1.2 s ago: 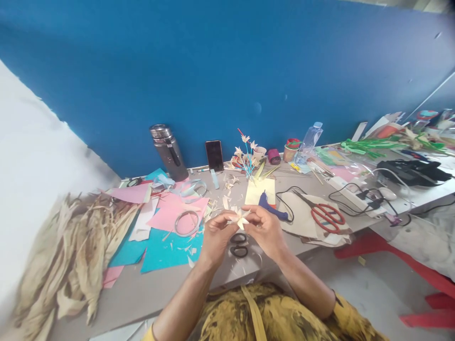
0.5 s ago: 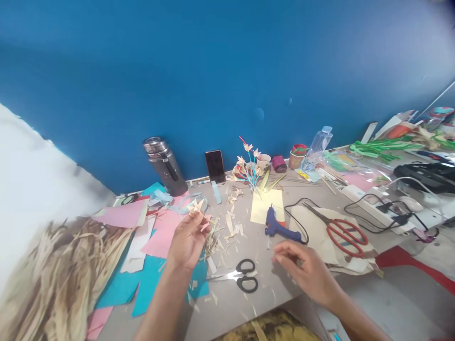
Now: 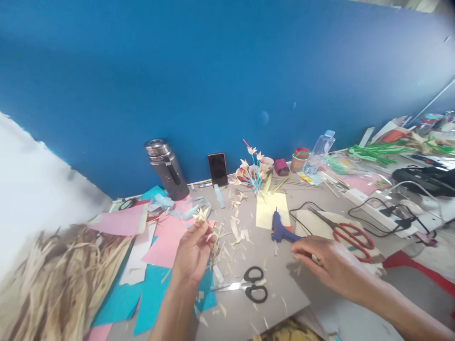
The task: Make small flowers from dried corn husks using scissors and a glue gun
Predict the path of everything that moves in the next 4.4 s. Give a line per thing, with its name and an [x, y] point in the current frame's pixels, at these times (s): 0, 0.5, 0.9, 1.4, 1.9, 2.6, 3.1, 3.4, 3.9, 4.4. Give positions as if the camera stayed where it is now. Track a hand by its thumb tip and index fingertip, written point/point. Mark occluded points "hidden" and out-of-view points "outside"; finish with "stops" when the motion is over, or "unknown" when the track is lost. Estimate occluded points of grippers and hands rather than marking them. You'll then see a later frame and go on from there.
small pale corn husk flower: [202, 215] [212, 220] [216, 222] [218, 220] [210, 218] [200, 217] [197, 217] [197, 215] [201, 214] [204, 214]
left hand: [209, 222]/[205, 226] [218, 225]/[214, 229] [219, 226]/[214, 232] [220, 225]/[216, 232] [216, 225]/[210, 228] [208, 224]/[203, 227] [205, 223]/[200, 226] [206, 221]/[200, 224] [211, 222]/[202, 222] [214, 223]/[207, 224]
right hand: [297, 253]/[294, 257] [279, 273]/[276, 279] [276, 277]/[273, 282] [276, 279]/[272, 283] [285, 271]/[280, 282] [228, 207]/[223, 210] [226, 214]/[225, 215] [231, 210]/[226, 209] [264, 185]/[268, 187] [260, 180]/[264, 183]

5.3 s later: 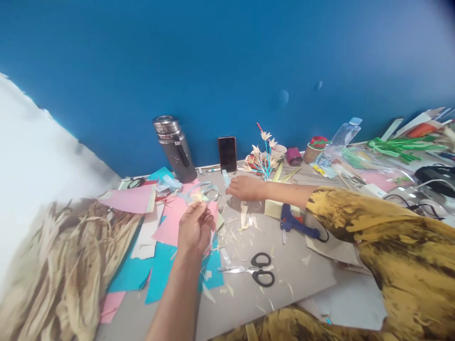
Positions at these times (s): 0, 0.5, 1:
small pale corn husk flower: [198, 198] [201, 198] [226, 203]
left hand: [208, 203]/[203, 207] [211, 203]/[204, 207] [234, 211]/[227, 213]
right hand: [233, 193]/[231, 195] [261, 170]/[259, 175] [247, 234]/[247, 238]

